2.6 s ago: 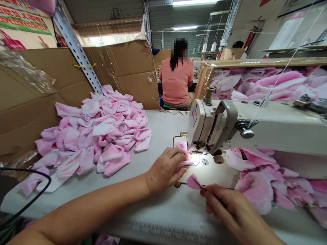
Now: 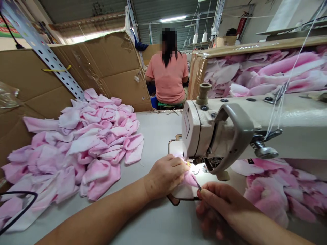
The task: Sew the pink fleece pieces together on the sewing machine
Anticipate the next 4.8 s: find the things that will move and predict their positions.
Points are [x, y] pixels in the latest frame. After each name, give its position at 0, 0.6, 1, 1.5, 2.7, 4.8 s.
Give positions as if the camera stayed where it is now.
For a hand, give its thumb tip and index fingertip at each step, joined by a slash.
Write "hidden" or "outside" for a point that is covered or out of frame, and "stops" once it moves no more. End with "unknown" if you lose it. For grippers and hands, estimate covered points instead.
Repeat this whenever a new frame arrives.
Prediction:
left hand: [186, 173]/[187, 176] [185, 168]/[191, 172] [188, 173]/[189, 173] [187, 177]/[191, 176] [187, 177]/[187, 182] [189, 178]/[191, 175]

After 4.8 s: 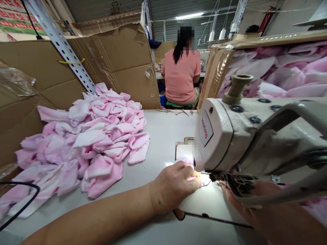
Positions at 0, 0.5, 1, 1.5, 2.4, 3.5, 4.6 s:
pink and white fleece piece: [188, 165] [186, 162] [190, 167] [195, 173] [186, 165] [188, 164] [191, 170]
metal tweezers: hidden hidden [216, 184] [213, 184] [211, 185] [214, 180] [211, 192]
left hand: [198, 188]/[200, 184] [195, 180]/[200, 180] unknown

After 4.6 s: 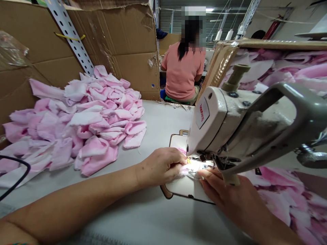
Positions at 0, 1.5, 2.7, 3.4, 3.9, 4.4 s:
pink and white fleece piece: [182, 157] [180, 151] [185, 162] [186, 163] [183, 158] [182, 158]
metal tweezers: [198, 178] [198, 172] [189, 185] [191, 186] [195, 187] [202, 171]
left hand: [183, 166]/[185, 171] [183, 168]/[187, 170] [183, 172]/[183, 174] [192, 173]/[184, 176] [186, 179]/[184, 179] [186, 180]/[184, 180]
right hand: [207, 180]/[205, 186] [207, 177]/[197, 176] [199, 189]/[196, 195] [204, 186]/[199, 197] [208, 187]/[207, 199] [211, 172]/[203, 173]

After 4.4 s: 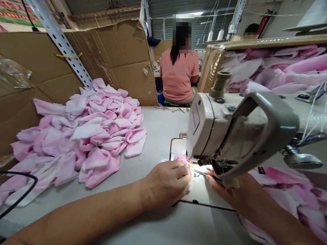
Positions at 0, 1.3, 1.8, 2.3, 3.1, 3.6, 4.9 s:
pink and white fleece piece: [183, 163] [181, 158] [180, 156] [181, 155] [182, 156] [182, 155] [179, 155]
metal tweezers: [204, 174] [203, 168] [204, 170] [202, 173] [199, 181] [197, 182] hidden
left hand: [190, 186]/[187, 186] [184, 177]/[186, 179] [188, 181]/[191, 177] [189, 176]/[186, 175] [182, 169]/[184, 176] [188, 176]/[191, 177] [188, 175]/[190, 175]
right hand: [214, 175]/[206, 176] [213, 182]/[211, 185] [209, 181]/[207, 183] unknown

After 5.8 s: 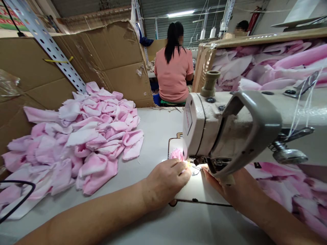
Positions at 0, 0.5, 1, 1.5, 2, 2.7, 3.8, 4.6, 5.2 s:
pink and white fleece piece: [178, 156] [177, 153] [178, 154] [179, 153] [178, 156] [177, 156] [185, 170] [182, 167] [181, 164]
metal tweezers: [202, 168] [201, 165] [200, 176] [194, 180] [196, 182] [200, 173] [195, 176] [198, 176] [194, 176]
left hand: [180, 174]/[182, 182] [183, 174]/[184, 179] [185, 172]/[185, 174] [186, 172]/[183, 177] [186, 177]/[185, 182] [179, 176]/[182, 180] [181, 170]/[183, 175] [185, 170]/[180, 172] [183, 168]/[186, 168]
right hand: [208, 169]/[207, 174] [209, 169]/[206, 173] [211, 178]/[209, 181] [203, 182]/[209, 194] [207, 185]/[202, 188] [209, 177]/[211, 186] [202, 178]/[197, 179] [210, 179]/[208, 185] [206, 181]/[203, 187]

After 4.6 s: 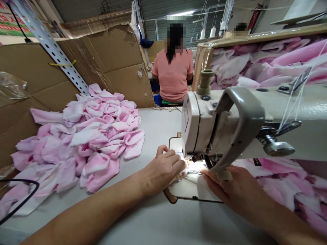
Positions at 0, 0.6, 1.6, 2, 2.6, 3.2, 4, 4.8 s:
pink and white fleece piece: [182, 165] [181, 162] [178, 157] [178, 157] [178, 157] [178, 157] [178, 155] [182, 157]
metal tweezers: [198, 174] [194, 174] [198, 169] [197, 168] [201, 171] [201, 167] [205, 167] [231, 176]
left hand: [185, 168]/[180, 170] [183, 166]/[185, 166] [188, 177]/[187, 178] [186, 178]/[186, 181] [185, 177]/[182, 180] [183, 177]/[189, 172] [186, 177]/[189, 174] [189, 175]/[192, 175]
right hand: [210, 176]/[207, 182] [205, 179]/[203, 185] [209, 173]/[206, 175] [208, 173]/[199, 168] [214, 177]/[208, 177] [213, 175]/[207, 171] [213, 171]/[214, 181] [246, 180]/[251, 191]

